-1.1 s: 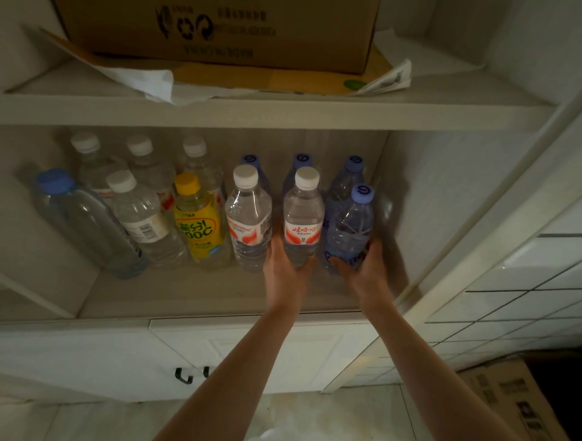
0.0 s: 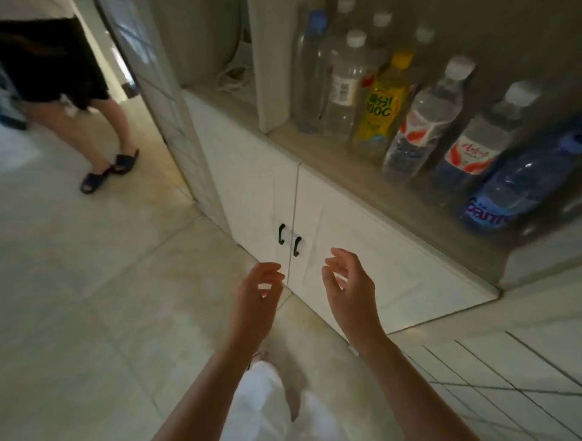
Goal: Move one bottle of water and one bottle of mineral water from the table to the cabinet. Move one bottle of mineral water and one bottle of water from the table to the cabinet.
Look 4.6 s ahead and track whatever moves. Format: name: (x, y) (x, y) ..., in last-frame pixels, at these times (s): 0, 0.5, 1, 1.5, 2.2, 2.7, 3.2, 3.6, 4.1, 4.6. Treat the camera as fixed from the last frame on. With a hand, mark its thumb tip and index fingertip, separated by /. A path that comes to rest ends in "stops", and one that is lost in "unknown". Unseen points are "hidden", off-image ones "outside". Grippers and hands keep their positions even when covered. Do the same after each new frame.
left hand: (277, 281)/(281, 268) outside outside unknown
right hand: (325, 267)/(329, 250) (76, 439)/(75, 412) outside outside unknown

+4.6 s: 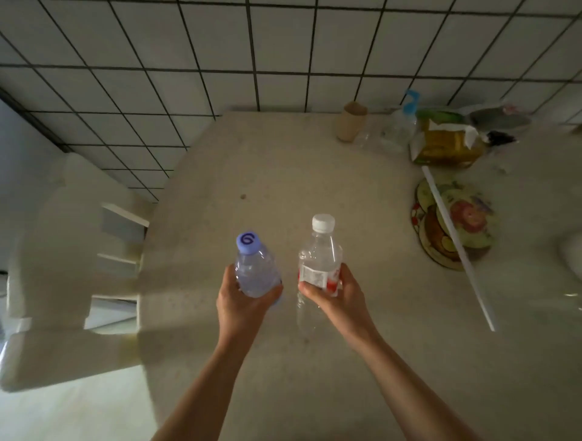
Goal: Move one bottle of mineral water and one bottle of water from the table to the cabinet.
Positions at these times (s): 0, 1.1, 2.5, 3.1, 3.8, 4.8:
blue-capped mineral water bottle: (256, 269) outside hidden hidden hidden hidden
white-capped water bottle with red label: (319, 270) outside hidden hidden hidden hidden
left hand: (283, 287)/(255, 267) outside unknown
right hand: (300, 289)/(316, 274) outside unknown

